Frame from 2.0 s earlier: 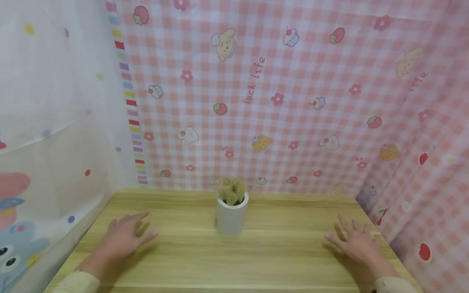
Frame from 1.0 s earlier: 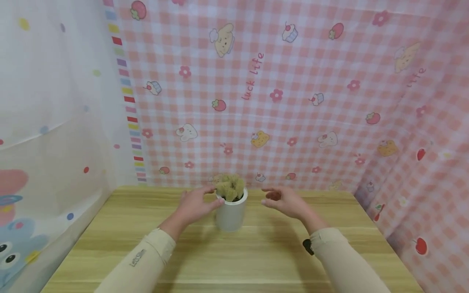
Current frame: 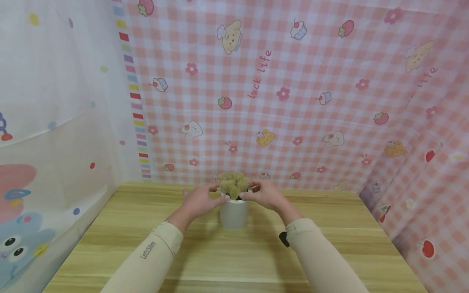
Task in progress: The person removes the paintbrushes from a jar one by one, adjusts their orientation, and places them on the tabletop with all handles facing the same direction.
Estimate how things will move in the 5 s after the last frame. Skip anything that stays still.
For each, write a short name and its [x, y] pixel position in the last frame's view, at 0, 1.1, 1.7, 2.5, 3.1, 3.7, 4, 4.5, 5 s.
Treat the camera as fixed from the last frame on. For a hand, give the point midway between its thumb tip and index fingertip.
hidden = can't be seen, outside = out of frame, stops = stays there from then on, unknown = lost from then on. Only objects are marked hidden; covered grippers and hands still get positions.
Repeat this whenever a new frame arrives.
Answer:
wide yellow-handled paintbrush: hidden [243, 185] [250, 173] [262, 227] [240, 260] [236, 259] stops
right hand: [241, 189] [242, 174] [258, 151] [265, 198] [238, 230] [234, 232] [233, 233] [236, 232] [252, 218]

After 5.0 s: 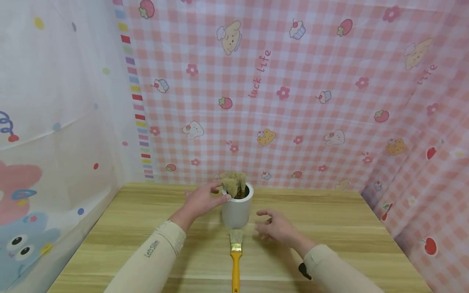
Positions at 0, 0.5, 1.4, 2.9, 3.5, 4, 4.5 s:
wide yellow-handled paintbrush: hidden hidden hidden hidden [244, 185] [244, 185] [258, 171]
right hand: [253, 217] [261, 202] [251, 182] [243, 183] [245, 180] [244, 168] [269, 150]

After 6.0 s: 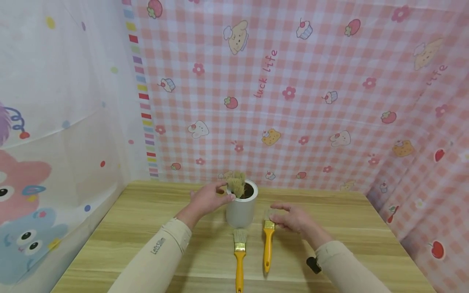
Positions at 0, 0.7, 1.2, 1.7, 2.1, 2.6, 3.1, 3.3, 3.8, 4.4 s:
wide yellow-handled paintbrush: [268, 238] [258, 255] [254, 258] stops
right hand: [267, 209] [255, 224] [251, 229] stops

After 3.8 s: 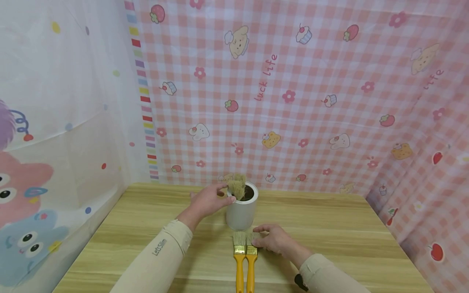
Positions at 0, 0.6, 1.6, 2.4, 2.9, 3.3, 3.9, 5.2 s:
narrow yellow-handled paintbrush: hidden hidden hidden hidden hidden hidden [246, 186] [279, 199]
right hand: [250, 233] [251, 232] [262, 215] [260, 184] [246, 179] [242, 181] [242, 184] [281, 177]

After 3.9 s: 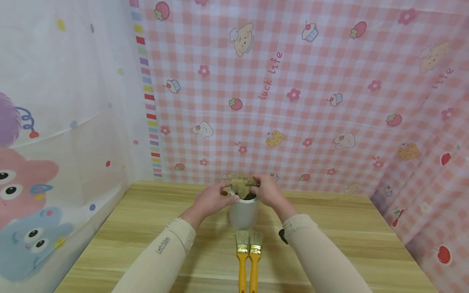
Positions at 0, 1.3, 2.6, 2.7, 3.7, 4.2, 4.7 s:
narrow yellow-handled paintbrush: [249, 185] [283, 198] [268, 264] stops
right hand: [246, 183] [285, 177] [263, 236] [263, 236] [262, 233] [266, 195] [255, 186]

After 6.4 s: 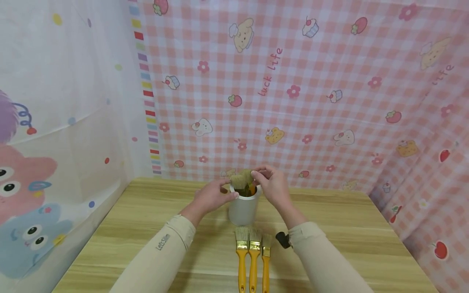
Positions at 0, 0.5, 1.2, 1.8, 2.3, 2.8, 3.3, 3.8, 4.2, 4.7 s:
narrow yellow-handled paintbrush: [253, 186] [263, 170] [288, 233] [280, 261] [278, 264] stops
right hand: [249, 172] [271, 147] [286, 203] [279, 230] [276, 233] [276, 231] [275, 201] [254, 180] [242, 183] [240, 189]

